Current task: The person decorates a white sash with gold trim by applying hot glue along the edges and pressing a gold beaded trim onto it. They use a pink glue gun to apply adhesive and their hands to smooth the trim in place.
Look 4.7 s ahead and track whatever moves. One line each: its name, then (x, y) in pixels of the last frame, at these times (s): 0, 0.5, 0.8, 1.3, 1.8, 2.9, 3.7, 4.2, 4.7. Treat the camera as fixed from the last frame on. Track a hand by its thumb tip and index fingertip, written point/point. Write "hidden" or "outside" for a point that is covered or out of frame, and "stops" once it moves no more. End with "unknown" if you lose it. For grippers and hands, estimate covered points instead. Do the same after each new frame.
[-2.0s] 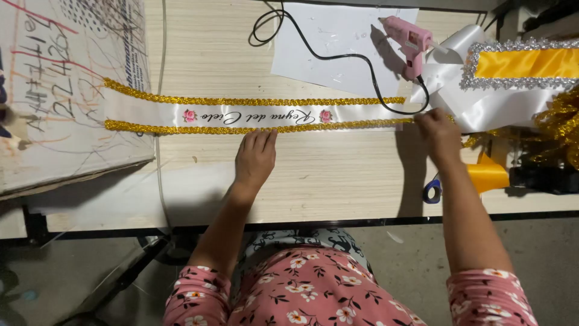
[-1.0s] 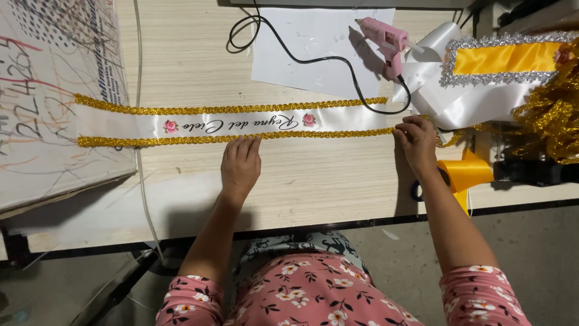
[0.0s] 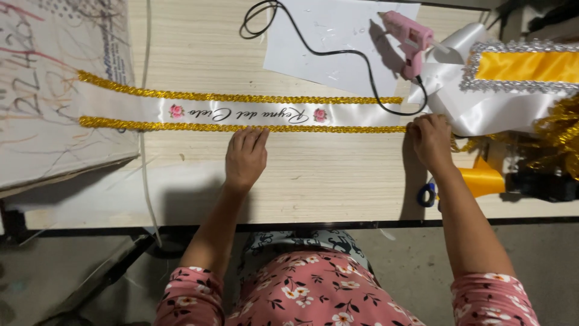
white satin sash with lettering: (244, 113) (244, 115) (244, 114) (244, 113) (242, 118) (234, 126) stops
gold beaded trim: (330, 129) (330, 131) (330, 131) (327, 130) (320, 129) (314, 137) stops
left hand: (261, 145)/(264, 130) (259, 145)/(264, 130) (259, 144)/(263, 130) (260, 146)/(265, 131) (252, 149)/(251, 133) (241, 156)/(252, 142) stops
right hand: (411, 129)/(412, 124) (396, 131)/(400, 124) (392, 134)/(396, 126) (396, 137)/(399, 130) (397, 129)/(398, 126) (401, 142)/(395, 134) (404, 135)/(401, 138) (400, 147)/(399, 140) (398, 148)/(402, 147)

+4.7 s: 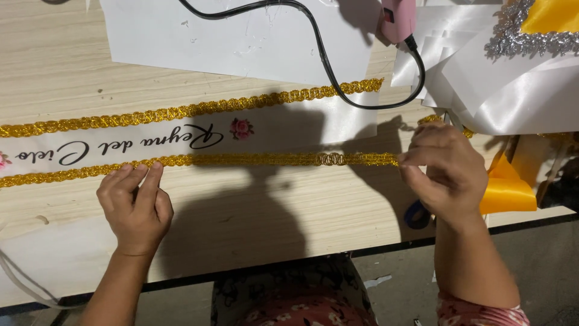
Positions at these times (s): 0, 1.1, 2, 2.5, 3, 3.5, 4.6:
white satin sash with lettering: (127, 145) (118, 145) (112, 145) (113, 157) (106, 170) (141, 164) (164, 141)
gold beaded trim: (256, 158) (254, 152) (257, 152) (243, 170) (233, 174) (242, 151) (291, 128)
pink hot glue gun: (397, 13) (397, 13) (397, 13) (397, 13) (397, 13) (397, 13) outside
left hand: (151, 186)/(162, 167) (148, 187)/(158, 168) (155, 184)/(148, 171) (146, 193)/(139, 182) (149, 207)/(134, 195) (161, 197)/(158, 183) (234, 139)/(235, 128)
right hand: (401, 164)/(408, 162) (379, 142)/(375, 146) (391, 149)/(375, 145) (361, 177)/(357, 179) (279, 223)/(272, 215) (391, 54)/(436, 13) (419, 13)/outside

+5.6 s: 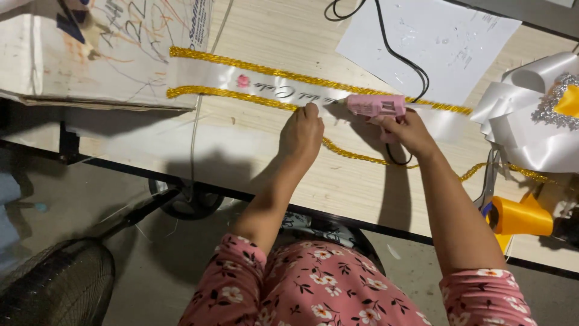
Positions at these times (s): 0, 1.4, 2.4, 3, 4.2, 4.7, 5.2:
gold beaded trim: (356, 156) (344, 138) (341, 132) (337, 129) (342, 131) stops
pink hot glue gun: (378, 107) (341, 100) (331, 96) (327, 94) (353, 101) (372, 104) (392, 108)
left hand: (324, 120)/(314, 115) (300, 103)/(299, 100) (292, 101)/(294, 96) (285, 101)/(288, 98) (292, 101)/(289, 98) stops
right hand: (379, 119)/(375, 119) (343, 110)/(349, 114) (336, 105)/(345, 109) (330, 104)/(338, 108) (355, 109)/(362, 117) (373, 112)/(381, 119) (390, 116)/(398, 127)

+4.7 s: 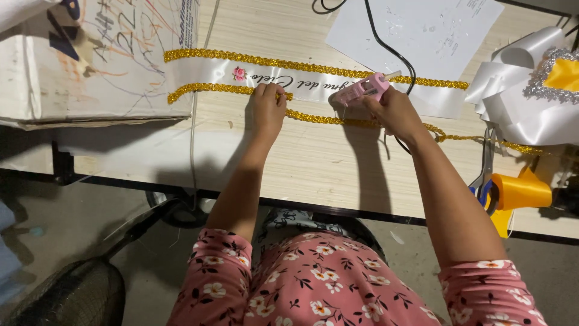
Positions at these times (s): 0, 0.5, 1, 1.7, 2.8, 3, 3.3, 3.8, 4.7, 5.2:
gold beaded trim: (335, 120) (337, 122) (338, 122) (341, 123) (362, 125) (373, 140) (355, 112) (377, 111) stops
pink hot glue gun: (364, 91) (382, 93) (401, 96) (412, 111) (502, 33) stops
left hand: (283, 95)/(281, 93) (285, 96)/(283, 94) (287, 97)/(284, 94) (288, 97)/(286, 94) (298, 97)/(297, 94) (294, 102)/(294, 90) (296, 106)/(298, 97) (299, 106)/(300, 99) (297, 108)/(300, 101) (293, 114)/(314, 96)
right hand: (364, 99)/(373, 106) (382, 102)/(391, 112) (398, 106)/(404, 114) (408, 125)/(423, 121) (297, 124)/(305, 103) (316, 116)/(319, 111) (356, 117)/(356, 121) (380, 112)/(384, 123) (385, 107)/(393, 115) (381, 107)/(391, 110)

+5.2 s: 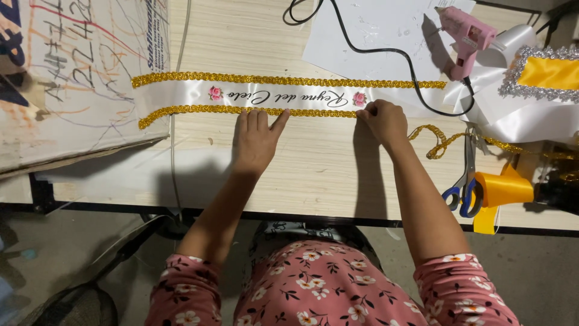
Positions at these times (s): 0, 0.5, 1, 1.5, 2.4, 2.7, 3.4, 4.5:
white satin sash with lettering: (286, 96) (284, 96) (285, 97) (286, 98) (288, 98) (285, 99) (283, 102) (289, 111)
left hand: (267, 126)/(286, 107) (269, 129)/(283, 110) (270, 131)/(284, 112) (268, 130)/(285, 110) (265, 130)/(273, 111) (265, 127)/(270, 111) (263, 120)/(263, 117) (314, 175)/(302, 145)
right hand: (357, 113)/(367, 114) (362, 117)/(359, 108) (349, 123)/(349, 114) (312, 136)/(319, 114) (316, 133)/(321, 112) (356, 131)/(361, 127) (347, 131)/(344, 117) (357, 122)/(358, 120)

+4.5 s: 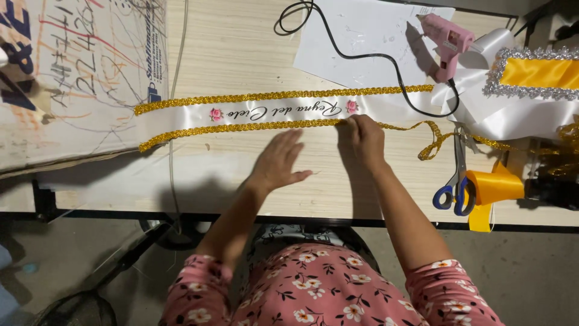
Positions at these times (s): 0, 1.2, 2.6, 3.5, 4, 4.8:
white satin sash with lettering: (283, 110) (285, 107) (286, 103) (244, 97) (223, 86) (249, 104)
gold beaded trim: (348, 120) (354, 118) (352, 117) (314, 113) (305, 115) (328, 139)
left hand: (309, 172)/(297, 143) (289, 146)/(284, 135) (163, 91)/(159, 73) (126, 54)/(112, 34) (162, 62)/(132, 26) (191, 93)/(187, 77)
right hand: (349, 120)/(350, 118) (339, 122)/(334, 118) (360, 128)/(362, 121) (330, 119)/(336, 115) (212, 110)/(225, 86) (255, 108)/(256, 100)

